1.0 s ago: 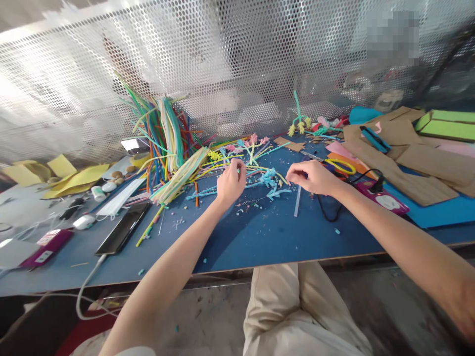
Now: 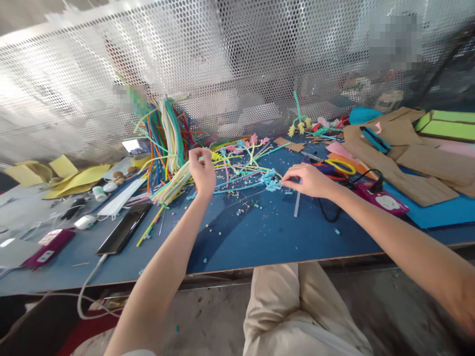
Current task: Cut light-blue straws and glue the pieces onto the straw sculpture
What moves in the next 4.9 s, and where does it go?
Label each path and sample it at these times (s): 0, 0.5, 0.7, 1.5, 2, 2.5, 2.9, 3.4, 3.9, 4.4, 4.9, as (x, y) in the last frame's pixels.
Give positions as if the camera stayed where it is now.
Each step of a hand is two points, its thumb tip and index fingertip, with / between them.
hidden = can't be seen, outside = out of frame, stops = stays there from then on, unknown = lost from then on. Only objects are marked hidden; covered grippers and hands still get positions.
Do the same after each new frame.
blue hot glue gun: (324, 169) (324, 169) (324, 169) (324, 169) (324, 169) (324, 169) (324, 169) (324, 169) (324, 169) (314, 169) (310, 168)
light-blue branched straw sculpture: (273, 185) (272, 180) (272, 180) (280, 185) (283, 187) (281, 186) (278, 187) (278, 187) (280, 189) (283, 188) (277, 183)
left hand: (206, 150)/(209, 154) (254, 172)/(257, 172) (261, 177)/(261, 173) (271, 189)/(273, 186) (272, 188)/(274, 186) (269, 187)/(270, 185) (271, 189)/(272, 188) (273, 191)/(271, 191) (275, 193)/(273, 189) (273, 190)/(273, 188) (268, 185)/(267, 185)
right hand: (283, 185)/(284, 186) (284, 179)/(286, 181) (284, 179)/(286, 180) (283, 184)/(280, 180) (287, 175)/(287, 178) (287, 173)/(291, 178) (280, 187)/(282, 188) (280, 185)/(283, 190) (279, 185)/(282, 188) (290, 170)/(291, 174) (318, 173)/(320, 164)

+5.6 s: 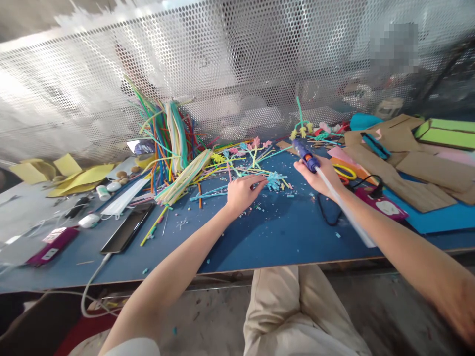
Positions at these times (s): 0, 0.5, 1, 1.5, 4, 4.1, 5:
scissors with red and yellow handles: (340, 170) (340, 170) (340, 170) (340, 170) (324, 147) (330, 139) (287, 178)
blue hot glue gun: (306, 156) (299, 163) (291, 178) (293, 177) (320, 184) stops
light-blue branched straw sculpture: (275, 183) (283, 195) (283, 204) stops
left hand: (266, 182)/(265, 181) (272, 196)/(272, 196) (273, 204)/(272, 204) (274, 205)/(275, 205) (256, 177)/(256, 177) (256, 177)/(257, 177) (265, 187)/(260, 190)
right hand: (297, 165)/(302, 167) (293, 172)/(298, 174) (290, 196)/(296, 188) (295, 189)/(296, 184) (324, 158)/(332, 154) (324, 152)/(328, 148) (293, 181)/(295, 179)

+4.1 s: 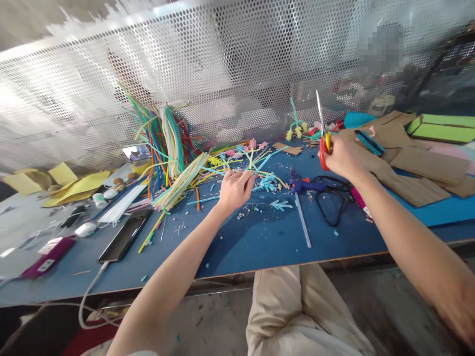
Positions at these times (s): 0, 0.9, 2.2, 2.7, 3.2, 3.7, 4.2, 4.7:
scissors with red and yellow handles: (324, 138) (282, 179) (284, 171) (283, 173) (276, 182) stops
left hand: (253, 179)/(254, 178) (262, 189)/(257, 191) (265, 184)/(264, 181) (243, 172)/(245, 170) (250, 177)/(251, 180) (253, 178)/(254, 180) stops
right hand: (319, 152)/(323, 147) (289, 181)/(291, 179) (282, 181)/(286, 175) (276, 188)/(290, 181) (271, 200)/(286, 191) (271, 200)/(284, 190) (272, 201)/(284, 191) (277, 198)/(282, 194)

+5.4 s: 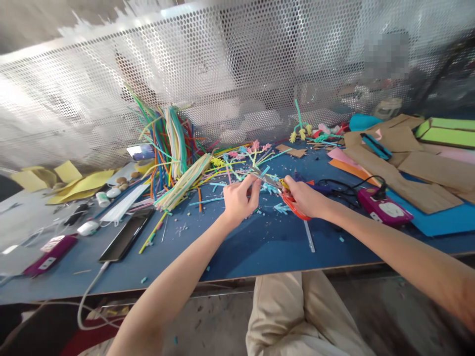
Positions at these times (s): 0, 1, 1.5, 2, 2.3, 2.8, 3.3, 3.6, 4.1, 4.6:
scissors with red and yellow handles: (281, 186) (281, 187) (281, 187) (283, 186) (281, 183) (291, 172) (290, 172) (292, 170) (287, 176) (282, 180)
light-blue straw: (232, 184) (233, 183) (234, 183) (234, 182) (226, 184) (164, 196) (160, 199) (209, 177) (238, 182) (242, 179)
left hand: (258, 182)/(258, 187) (260, 184)/(258, 191) (260, 184)/(258, 193) (261, 186)/(261, 191) (261, 184)/(259, 190) (213, 175)/(209, 177) (210, 180)/(204, 182) (245, 174)/(246, 170) (267, 190)/(274, 174) (264, 192)/(274, 176)
right hand: (286, 198)/(288, 193) (280, 200)/(289, 193) (279, 202)/(289, 192) (287, 196)/(290, 192) (287, 193)/(288, 188) (291, 182)/(298, 179) (288, 184)/(296, 181) (286, 181)/(296, 181) (277, 190)/(284, 186) (275, 199)/(280, 193)

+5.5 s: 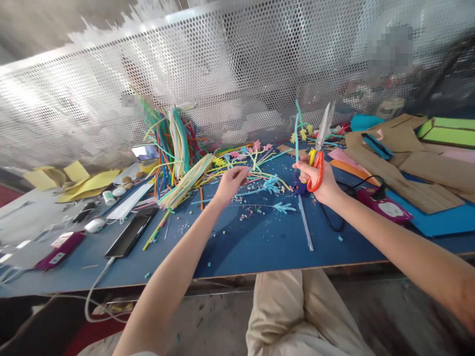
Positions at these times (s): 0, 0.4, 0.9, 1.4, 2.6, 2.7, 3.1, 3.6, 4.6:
scissors with red and yellow handles: (318, 150) (291, 169) (289, 172) (288, 174) (288, 180) (288, 179) (285, 184) stops
light-blue straw: (297, 140) (260, 147) (259, 151) (267, 155) (253, 153) (249, 134) (270, 155) (262, 143) (279, 150)
left hand: (249, 172)/(250, 172) (274, 183)/(272, 186) (278, 185)/(276, 188) (279, 186)/(280, 189) (259, 177)/(260, 178) (257, 176)/(259, 176) (265, 182)/(267, 183) stops
right hand: (297, 164)/(302, 162) (280, 185)/(285, 182) (279, 188)/(286, 182) (278, 191)/(286, 185) (285, 192)/(302, 188) (284, 193)/(301, 188) (283, 198)/(302, 193) (283, 195)/(301, 192) (285, 201)/(298, 196)

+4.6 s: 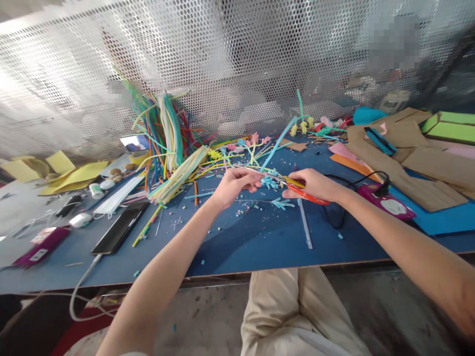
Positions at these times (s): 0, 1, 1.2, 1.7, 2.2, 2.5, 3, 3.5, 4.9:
scissors with red and yellow handles: (286, 181) (285, 184) (283, 182) (280, 178) (281, 178) (281, 178) (290, 165) stops
light-blue straw: (278, 142) (279, 145) (276, 127) (296, 112) (287, 117) (258, 132) (251, 167) (255, 181) (306, 130)
left hand: (261, 177)/(263, 178) (266, 179)/(266, 185) (266, 179)/(264, 186) (262, 179)/(263, 184) (262, 179)/(264, 186) (260, 177)/(261, 184) (246, 170)/(245, 173) (249, 184)/(244, 182) (282, 182)/(278, 188)
right hand: (284, 198)/(297, 192) (281, 202)/(293, 194) (281, 196)/(291, 192) (283, 191)/(289, 186) (283, 191)/(291, 186) (284, 189)/(291, 186) (292, 179)/(297, 176) (287, 181)/(293, 178) (281, 180)/(287, 177)

